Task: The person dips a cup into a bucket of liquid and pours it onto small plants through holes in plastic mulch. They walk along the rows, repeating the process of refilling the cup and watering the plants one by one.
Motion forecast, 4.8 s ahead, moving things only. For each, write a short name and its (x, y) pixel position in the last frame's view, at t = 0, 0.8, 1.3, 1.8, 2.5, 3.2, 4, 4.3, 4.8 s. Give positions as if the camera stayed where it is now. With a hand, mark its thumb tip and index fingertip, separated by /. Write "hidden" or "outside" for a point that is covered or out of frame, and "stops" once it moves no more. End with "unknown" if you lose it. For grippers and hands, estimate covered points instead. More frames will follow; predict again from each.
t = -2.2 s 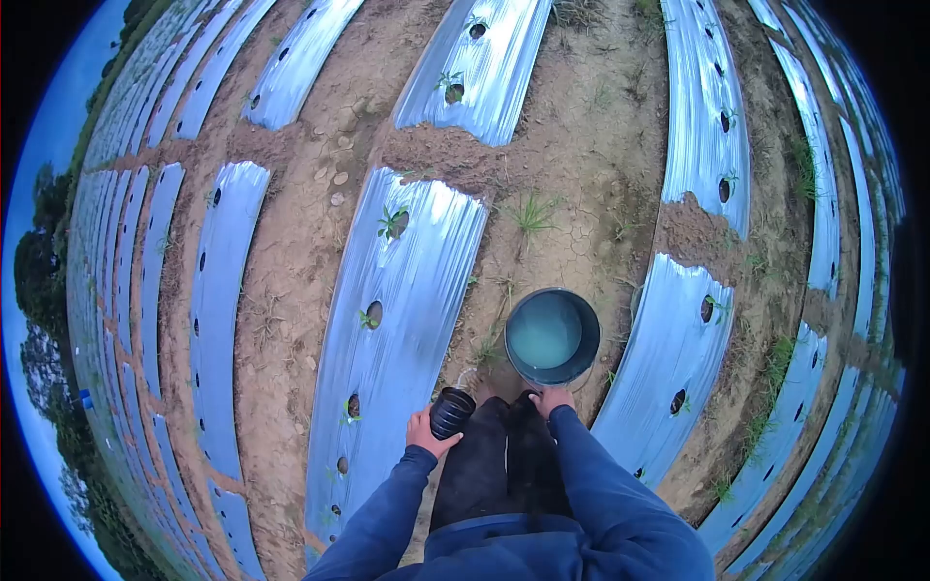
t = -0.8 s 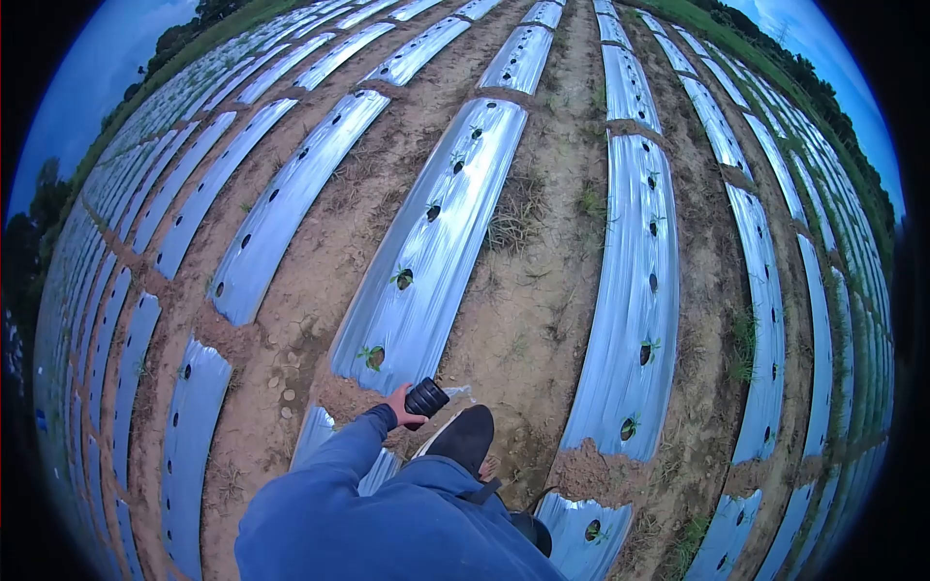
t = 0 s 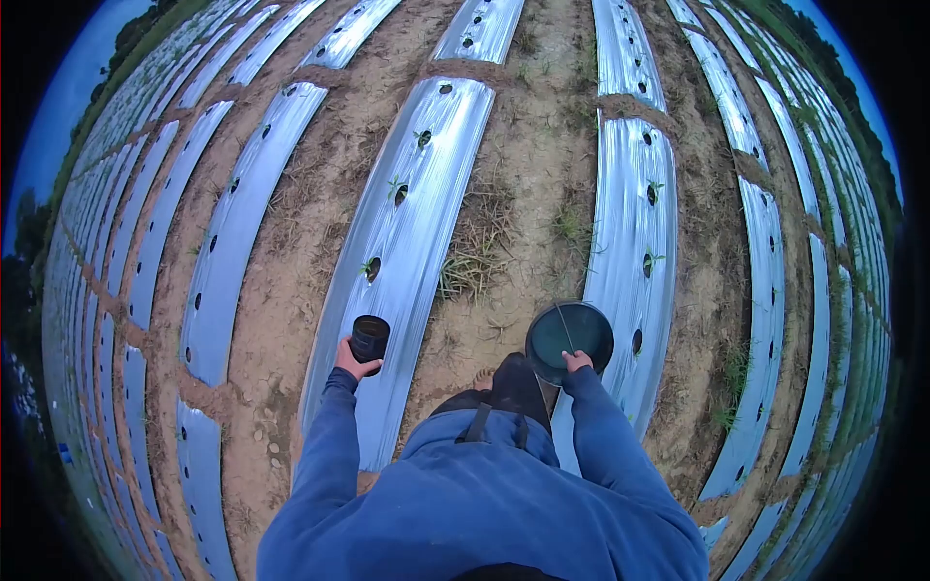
black bucket with wire handle: (568, 343) (536, 200) (535, 208) stops
black ribbed plastic cup: (368, 341) (504, 220) (548, 183) (533, 219) (518, 182) (371, 366) (342, 429) (341, 423) (357, 380)
left hand: (379, 365)/(352, 340) (519, 228)/(490, 220) (576, 240)/(550, 244) (561, 234)/(551, 234) (545, 244)/(536, 248) (467, 401)/(455, 411) (449, 410)/(449, 418) stops
right hand: (563, 353)/(572, 357) (531, 203)/(533, 200) (545, 189)/(547, 186) (527, 218)/(529, 222) (528, 188)/(530, 189) (386, 362)/(384, 364) (348, 434)/(346, 428) (348, 427)/(348, 421) (364, 387)/(366, 383)

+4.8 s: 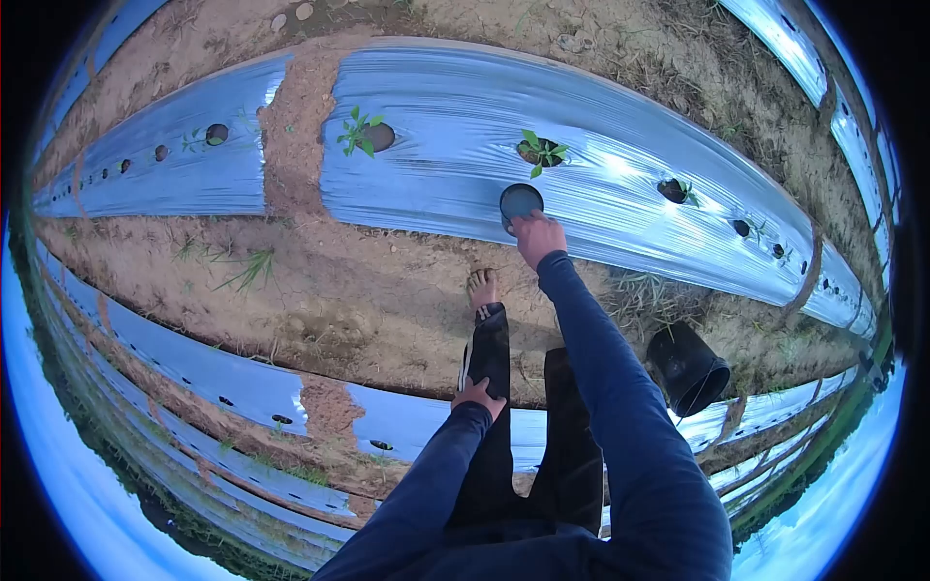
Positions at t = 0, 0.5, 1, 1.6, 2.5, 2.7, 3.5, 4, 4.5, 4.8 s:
black ribbed plastic cup: (520, 208) (563, 195) (626, 236) (678, 257) (750, 265) (749, 260) (793, 296) (789, 286) (807, 293) (809, 294)
left hand: (501, 399)/(484, 378) (502, 402)/(485, 381) (510, 396)/(492, 377) (548, 412)/(530, 398) (701, 382)/(694, 359) (711, 372)/(702, 351) (779, 380)/(779, 360) (786, 374)/(785, 356) stops
right hand: (511, 228)/(518, 227) (546, 208)/(558, 214) (618, 231)/(622, 240) (682, 232)/(682, 241) (755, 249)/(749, 258) (754, 243)/(749, 253) (787, 291)/(788, 293) (787, 279)/(785, 281) (809, 285)/(807, 291) (813, 285)/(810, 290)

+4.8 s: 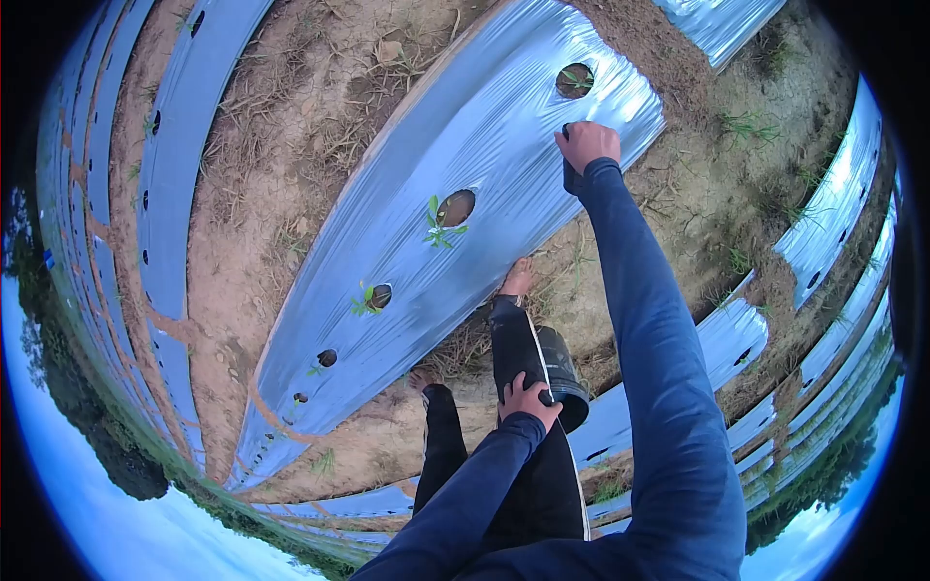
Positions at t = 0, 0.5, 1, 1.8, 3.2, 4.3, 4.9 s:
black bucket with wire handle: (561, 381) (561, 381) (561, 381) (541, 388) (698, 404) hidden hidden
black ribbed plastic cup: (575, 160) (598, 158) (555, 300) (506, 470) (712, 302) hidden hidden
left hand: (555, 407)/(544, 390) (549, 407)/(541, 393) (501, 417)/(488, 395) (517, 484)/(504, 446) (758, 262)/(706, 272) unknown
right hand: (560, 136)/(576, 142) (576, 131)/(595, 132) (537, 310)/(550, 309) (536, 453)/(531, 452) (767, 422)/(760, 416) unknown

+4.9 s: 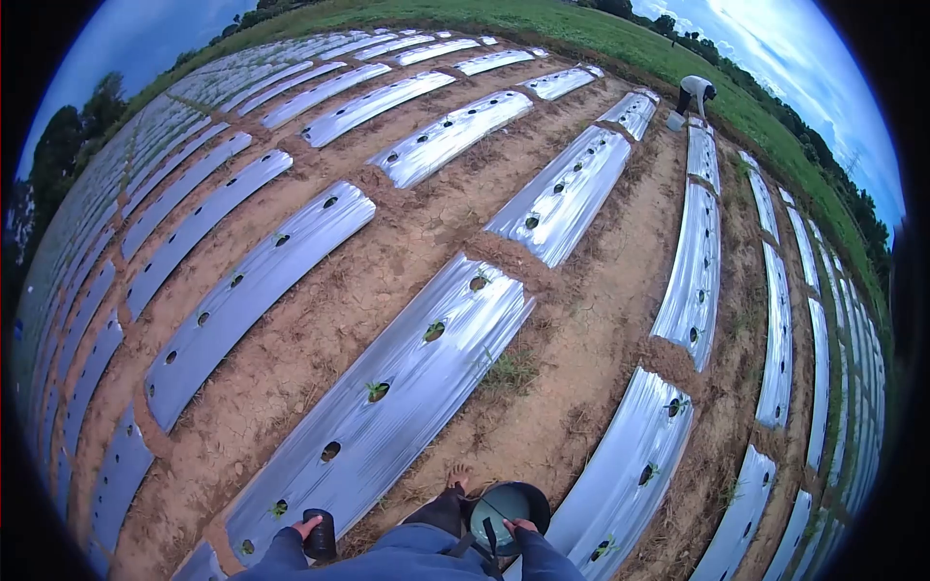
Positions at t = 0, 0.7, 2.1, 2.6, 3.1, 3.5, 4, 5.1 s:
black bucket with wire handle: (510, 519) (532, 440) stops
black ribbed plastic cup: (318, 535) (432, 527) outside outside (536, 446) (524, 442) hidden (284, 542)
left hand: (318, 518)/(311, 528) (441, 526)/(422, 513) outside outside/(421, 576) (506, 550)/(485, 527) (523, 517)/(501, 505) (510, 512)/(487, 500) outside
right hand: (501, 522)/(511, 528) (532, 446)/(538, 445) (530, 533)/(532, 533) outside (529, 453)/(537, 451) (520, 448)/(519, 447) (499, 433)/(500, 433) (292, 552)/(294, 548)

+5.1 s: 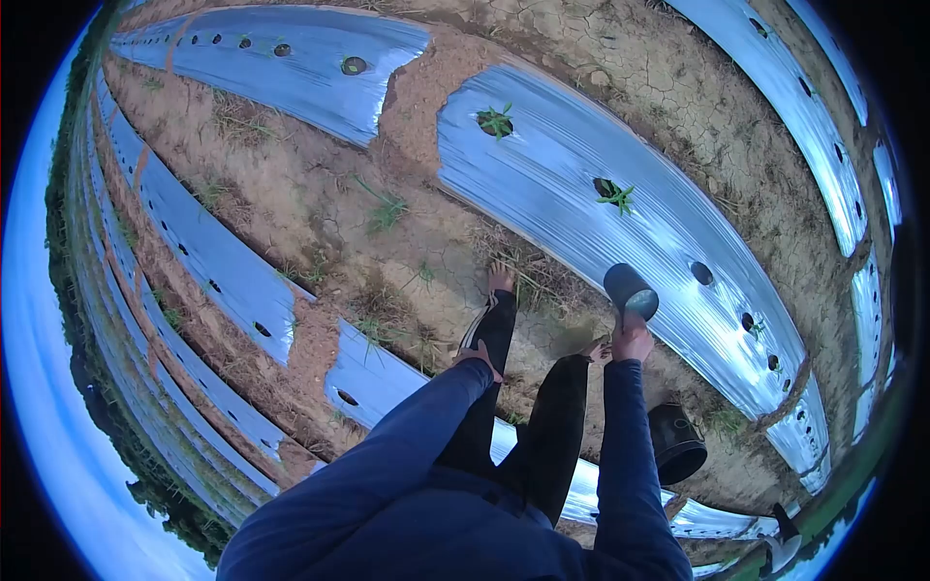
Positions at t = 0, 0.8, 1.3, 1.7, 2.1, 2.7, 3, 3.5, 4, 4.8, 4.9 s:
black ribbed plastic cup: (631, 293) (515, 158) (542, 171) (561, 208) (578, 215) (699, 323) (732, 353) (741, 360) (766, 396) (773, 394) (773, 394)
left hand: (499, 378)/(479, 339) (488, 341)/(469, 318) (488, 340)/(469, 313) (490, 347)/(474, 320) (495, 354)/(478, 327) (567, 368)/(564, 348) (660, 456)/(662, 428) (668, 445)/(668, 429) (698, 459)/(705, 444) (727, 457)/(727, 446) (728, 457)/(728, 446)
right hand: (620, 315)/(625, 314) (507, 163)/(515, 162) (530, 175)/(541, 180) (567, 187)/(574, 197) (575, 201)/(580, 212) (694, 316)/(693, 322) (733, 343)/(730, 350) (750, 346)/(747, 352) (771, 386)/(766, 393) stops

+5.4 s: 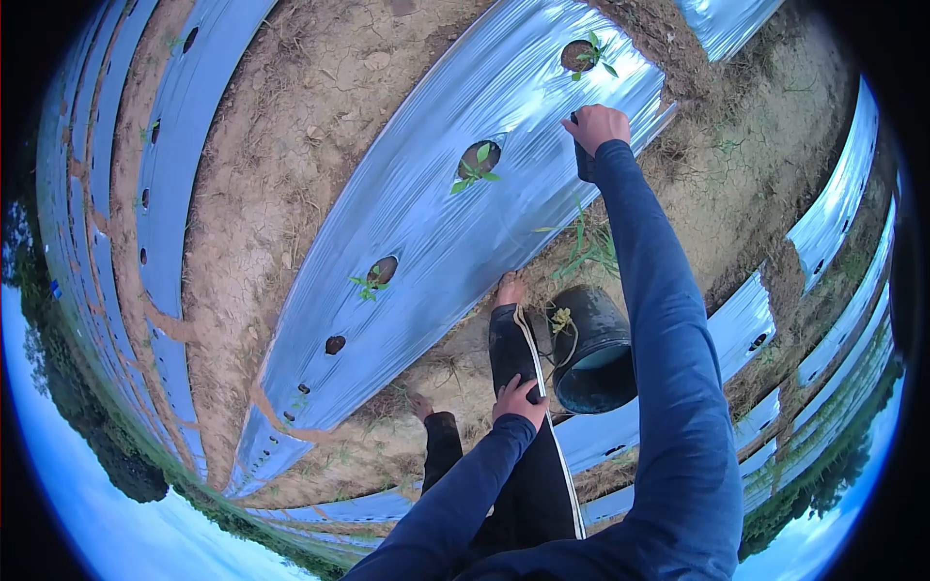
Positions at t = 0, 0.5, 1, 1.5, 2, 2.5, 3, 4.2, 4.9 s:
black bucket with wire handle: (593, 350) (593, 350) (593, 350) (593, 350) (597, 360) (593, 349) (601, 364) (749, 316) outside
black ribbed plastic cup: (586, 147) (613, 102) (607, 195) (494, 434) (519, 491) (545, 495) (502, 538) (231, 182) hidden
left hand: (543, 399)/(534, 381) (545, 385)/(537, 368) (531, 396)/(523, 378) (496, 457)/(486, 412) (523, 510)/(523, 467) (554, 503)/(548, 476) (503, 552)/(505, 519) (247, 118)/(244, 137) unknown
right hand: (566, 124)/(585, 128) (596, 96)/(606, 90) (588, 205)/(602, 209) (553, 428)/(564, 422) (545, 424)/(550, 420) (571, 415)/(559, 412) (603, 427)/(598, 425) (806, 356)/(785, 368) unknown

